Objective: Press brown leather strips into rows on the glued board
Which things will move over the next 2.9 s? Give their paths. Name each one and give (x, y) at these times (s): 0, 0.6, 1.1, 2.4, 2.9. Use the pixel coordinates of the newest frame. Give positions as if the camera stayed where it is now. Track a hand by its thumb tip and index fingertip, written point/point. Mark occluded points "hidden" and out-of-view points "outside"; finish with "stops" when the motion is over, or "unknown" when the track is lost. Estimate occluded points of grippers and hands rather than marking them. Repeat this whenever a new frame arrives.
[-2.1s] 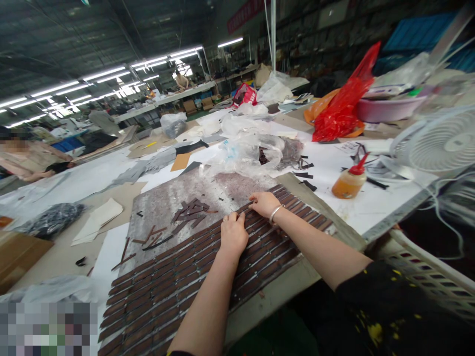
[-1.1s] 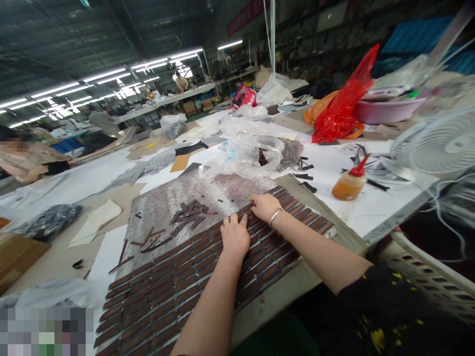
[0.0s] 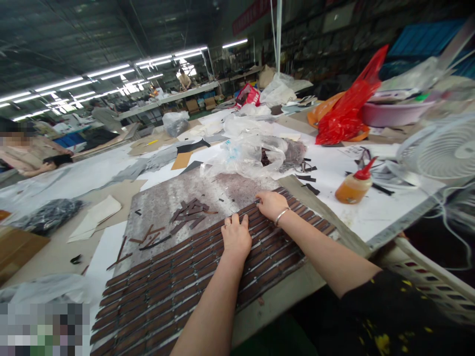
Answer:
left hand: (243, 227)/(246, 216) (243, 226)/(246, 216) (239, 225)/(242, 213) (174, 255)/(166, 244) (138, 283)/(126, 272)
right hand: (260, 202)/(257, 198) (264, 210)/(257, 212) (260, 210)/(254, 212) outside outside

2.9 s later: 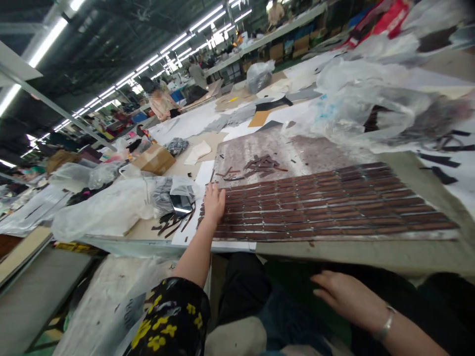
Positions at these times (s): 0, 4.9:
left hand: (226, 194)/(218, 186) (155, 318)/(149, 313)

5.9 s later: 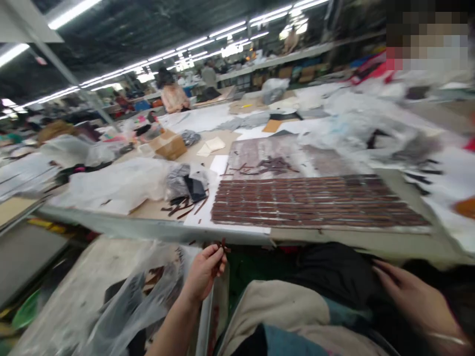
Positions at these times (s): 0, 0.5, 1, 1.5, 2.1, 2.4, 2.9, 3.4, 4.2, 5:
small bunch of brown leather strips: (223, 247) (344, 220) (340, 206) (335, 202) stops
brown leather strip: hidden (359, 218) (390, 196) (362, 175) (354, 177) (354, 178) (368, 171) (354, 177) (363, 175) (353, 180)
left hand: (224, 249)/(227, 252) (359, 224)/(351, 230) (349, 206)/(346, 210) (335, 202)/(338, 205) stops
right hand: (373, 263)/(371, 264) (362, 219)/(354, 219) (401, 196)/(393, 204) (367, 175)/(366, 182) (359, 178)/(358, 182) (359, 178)/(358, 182) (378, 169)/(375, 175) (360, 176)/(358, 181) (392, 173)/(387, 177) (361, 180)/(357, 182)

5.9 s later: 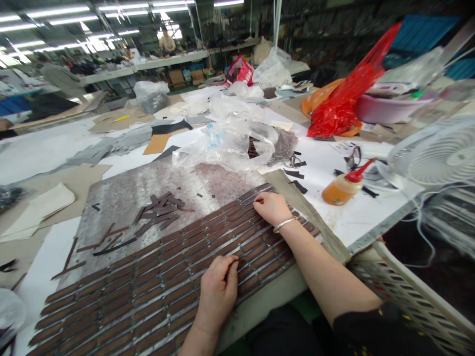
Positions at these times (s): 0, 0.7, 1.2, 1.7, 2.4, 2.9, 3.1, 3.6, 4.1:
right hand: (258, 202)/(255, 204) (264, 197)/(264, 189) (239, 230)/(244, 210) (243, 224)/(248, 206) (257, 201)/(259, 204) (254, 201)/(258, 205) (251, 203)/(256, 206) (251, 204)/(257, 206) (245, 225)/(243, 217)

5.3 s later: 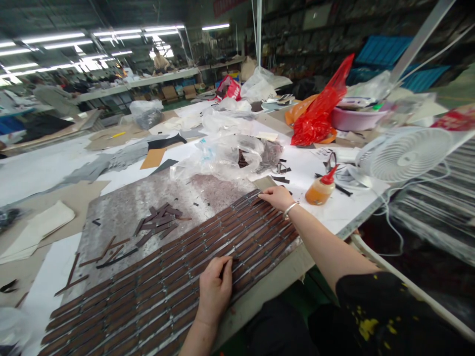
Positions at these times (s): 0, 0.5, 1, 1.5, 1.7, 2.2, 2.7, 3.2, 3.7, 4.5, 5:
right hand: (259, 195)/(262, 200) (261, 196)/(264, 200) (262, 195)/(265, 199) (262, 198)/(265, 196) (265, 195)/(260, 192) (261, 205)/(256, 208) (260, 203)/(256, 206) (260, 202)/(255, 204) (266, 199)/(262, 201) (268, 200)/(260, 201) (269, 199)/(265, 201)

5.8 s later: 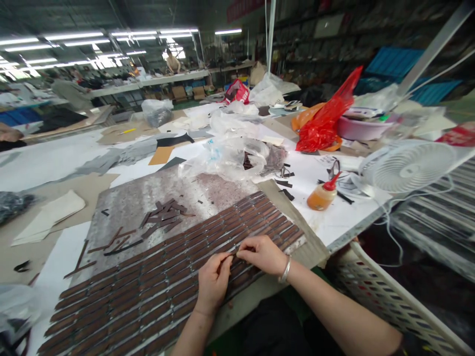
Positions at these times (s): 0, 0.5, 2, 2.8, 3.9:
brown leather strip: (235, 253) (234, 250) (256, 196) (256, 194) (261, 195)
right hand: (239, 253)/(240, 258) (239, 249)/(239, 252) (262, 197)/(263, 197) (260, 196)/(262, 194) (266, 195)/(268, 197)

